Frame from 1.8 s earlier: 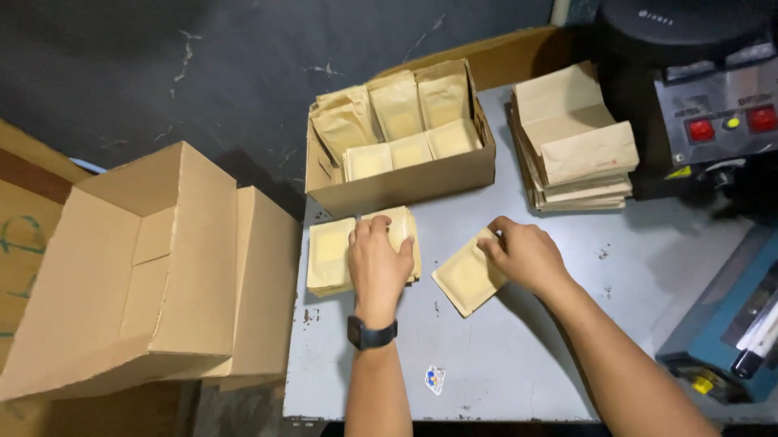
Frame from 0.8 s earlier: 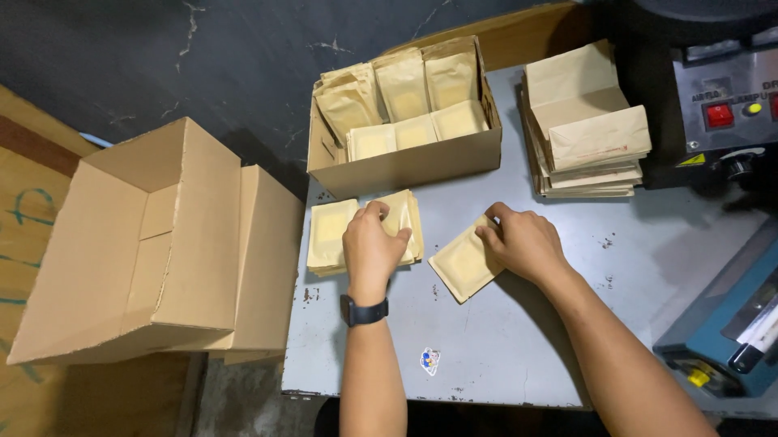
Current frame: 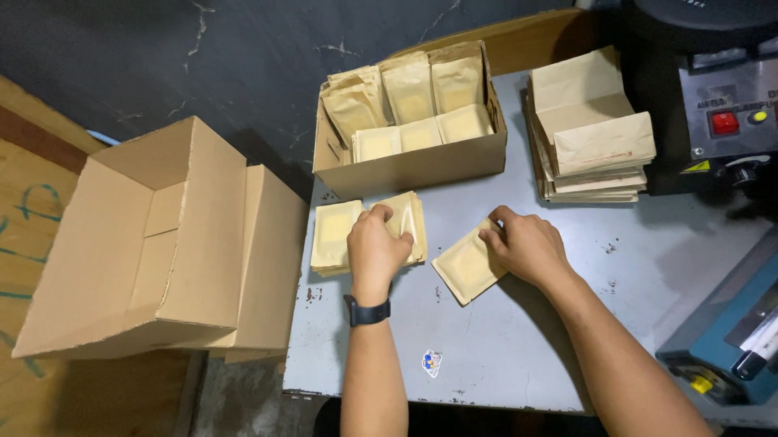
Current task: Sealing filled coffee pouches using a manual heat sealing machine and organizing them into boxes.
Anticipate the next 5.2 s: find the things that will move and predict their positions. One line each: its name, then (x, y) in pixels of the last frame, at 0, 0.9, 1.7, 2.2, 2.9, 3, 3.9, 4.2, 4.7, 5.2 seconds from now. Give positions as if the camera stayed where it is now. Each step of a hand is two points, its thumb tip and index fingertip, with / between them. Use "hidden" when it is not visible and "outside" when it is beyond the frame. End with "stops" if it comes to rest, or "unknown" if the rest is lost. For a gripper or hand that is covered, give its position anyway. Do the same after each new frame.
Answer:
single kraft coffee pouch: (470, 263) (470, 263) (472, 260) (472, 259) (444, 257) (427, 246) (405, 214) (407, 213) hidden hidden
stack of kraft coffee pouches: (399, 228) (404, 226) (405, 224) (400, 231) (386, 238) (386, 238) (390, 233) (400, 227) (416, 218) (426, 213)
left hand: (407, 238)/(391, 218) (424, 230)/(398, 211) (430, 226)/(406, 196) (425, 219)/(409, 206) (358, 194)/(353, 191) (350, 194)/(346, 189) (409, 214)/(376, 190) (427, 234)/(382, 199) (439, 237)/(397, 182) (442, 244)/(416, 185)
right hand: (489, 234)/(493, 226) (491, 234)/(494, 227) (495, 232)/(496, 226) (494, 233)/(495, 226) (444, 215)/(444, 214) (423, 206)/(426, 209) (423, 184)/(422, 179) (422, 194)/(422, 189) (415, 221)/(419, 191) (427, 236)/(429, 190)

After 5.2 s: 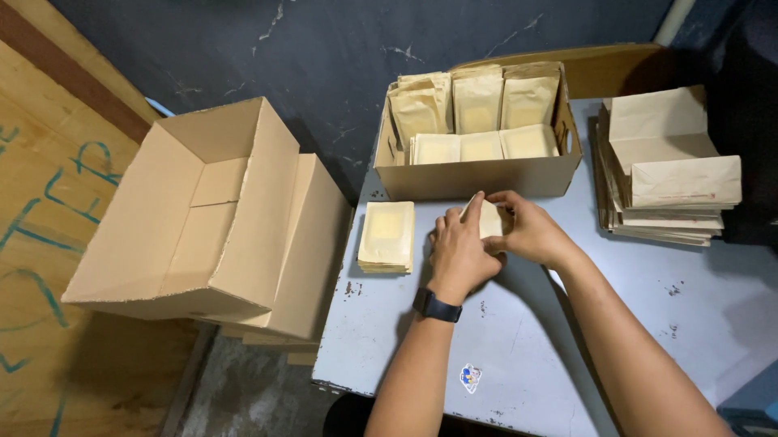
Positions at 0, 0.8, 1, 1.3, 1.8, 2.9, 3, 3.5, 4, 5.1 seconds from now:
stack of kraft coffee pouches: (489, 225) (525, 226) (534, 235) (534, 232) stops
left hand: (499, 259)/(479, 195) (514, 259)/(525, 184) (525, 267)/(507, 192) (528, 259)/(510, 207) (519, 252)/(508, 206) (502, 249)/(494, 236) (501, 249)/(495, 237) (500, 242)/(495, 222) (503, 241)/(499, 224) (521, 242)/(502, 208)
right hand: (484, 248)/(490, 202) (509, 255)/(512, 209) (531, 257)/(544, 221) (533, 260)/(551, 213) (538, 256)/(557, 209) (537, 259)/(556, 216) (537, 259)/(555, 216) (538, 258)/(554, 216) (537, 258)/(554, 216) (540, 239)/(569, 194)

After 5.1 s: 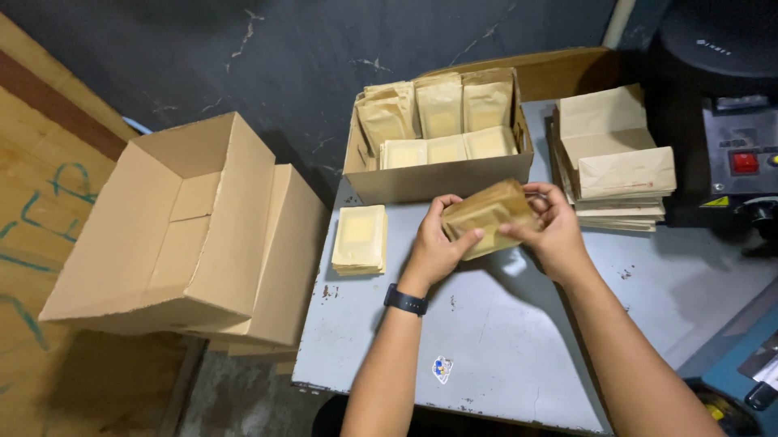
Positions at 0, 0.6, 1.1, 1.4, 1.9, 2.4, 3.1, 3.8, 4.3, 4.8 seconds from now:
stack of kraft coffee pouches: (490, 221) (449, 235) (421, 230) (420, 233) (419, 240) (415, 239) stops
left hand: (480, 234)/(462, 203) (378, 215)/(344, 196) (331, 222)/(303, 216) (328, 227)/(299, 219) (424, 291)/(418, 286) (411, 283)/(412, 275) (407, 276)/(414, 263) (402, 268)/(404, 252) (367, 156)/(351, 142) (367, 163)/(352, 151)
right hand: (498, 230)/(523, 187) (436, 231)/(449, 214) (411, 226)/(436, 215) (410, 229)/(445, 220) (400, 234)/(410, 202) (400, 233)/(413, 202) (408, 223)/(418, 195) (424, 201)/(433, 180) unknown

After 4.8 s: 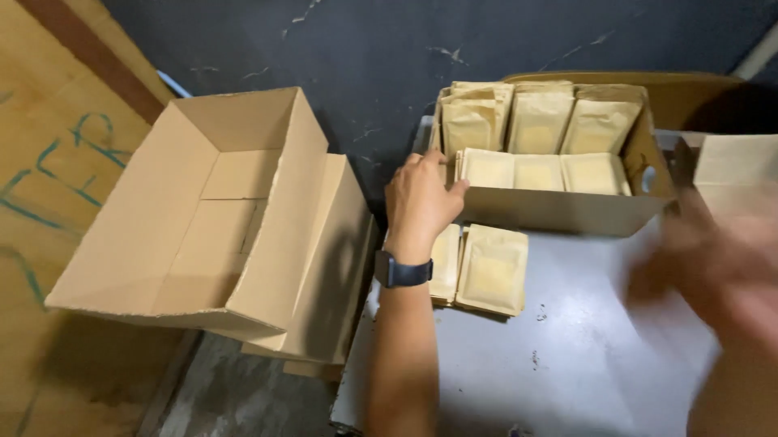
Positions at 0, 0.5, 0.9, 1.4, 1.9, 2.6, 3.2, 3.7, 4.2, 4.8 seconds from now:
filled kraft coffee pouch: (537, 172) (531, 164) (526, 156) (517, 143) (623, 210) (748, 360) outside outside outside outside
left hand: (465, 186)/(444, 167) (461, 193)/(443, 169) (460, 193)/(443, 170) (479, 162)/(460, 134) (617, 221)/(608, 207) outside/(742, 367) outside outside outside outside
right hand: (597, 168)/(581, 176) (494, 178)/(496, 161) (495, 182)/(502, 160) (547, 130)/(550, 107) (635, 249)/(635, 235) outside outside outside outside outside

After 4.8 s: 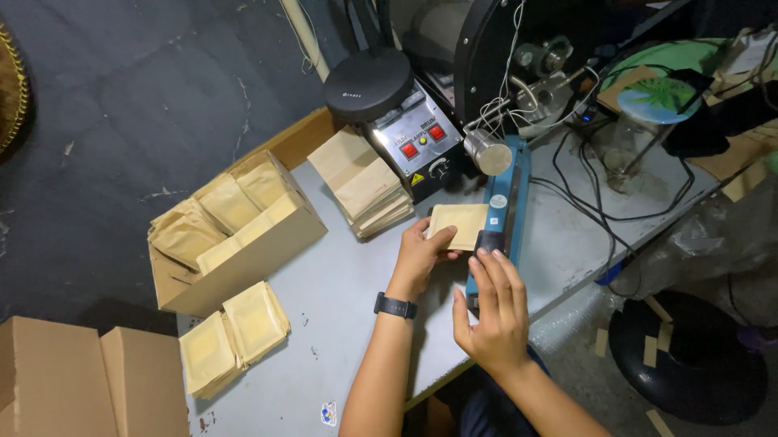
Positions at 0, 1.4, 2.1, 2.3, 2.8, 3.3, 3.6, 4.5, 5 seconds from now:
left hand: (454, 228)/(450, 219) (441, 231)/(441, 220) (443, 235)/(439, 223) (442, 235)/(438, 223) (443, 236)/(439, 223) (440, 236)/(441, 224) (441, 237)/(441, 225) (440, 235)/(443, 225) (452, 237)/(443, 219)
right hand: (459, 285)/(472, 260) (459, 290)/(472, 272) (461, 293)/(468, 270) (461, 292)/(468, 270) (462, 291)/(467, 271) (462, 292)/(473, 275) (462, 294)/(472, 275) (461, 298)/(473, 276) (459, 302)/(470, 273)

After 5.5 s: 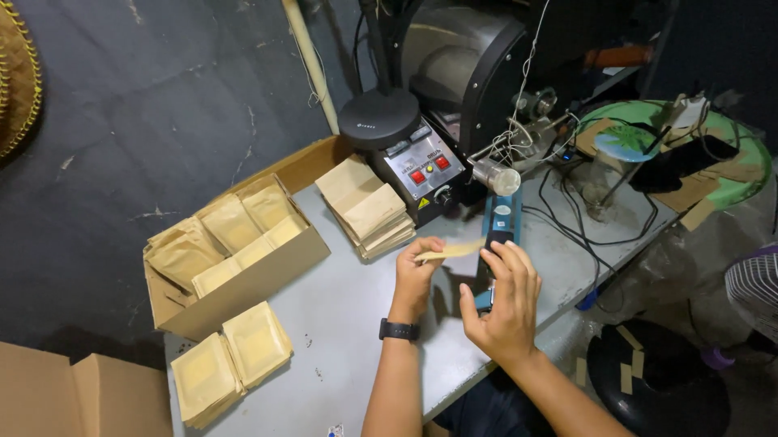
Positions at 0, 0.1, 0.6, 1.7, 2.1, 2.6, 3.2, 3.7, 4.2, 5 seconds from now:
filled kraft coffee pouch: (451, 251) (455, 250) (465, 251) (465, 247) (464, 248) (463, 248) (466, 253) stops
left hand: (445, 259)/(440, 253) (443, 262)/(444, 254) (466, 268)/(464, 245) (460, 254)/(456, 236) (457, 255)/(453, 235) (456, 255)/(452, 235) (453, 254)/(438, 238) stops
right hand: (467, 285)/(486, 253) (467, 283)/(486, 252) (467, 295)/(483, 267) (471, 306)/(485, 277) (471, 306)/(484, 278) (472, 305)/(483, 278) (467, 308)/(479, 282) stops

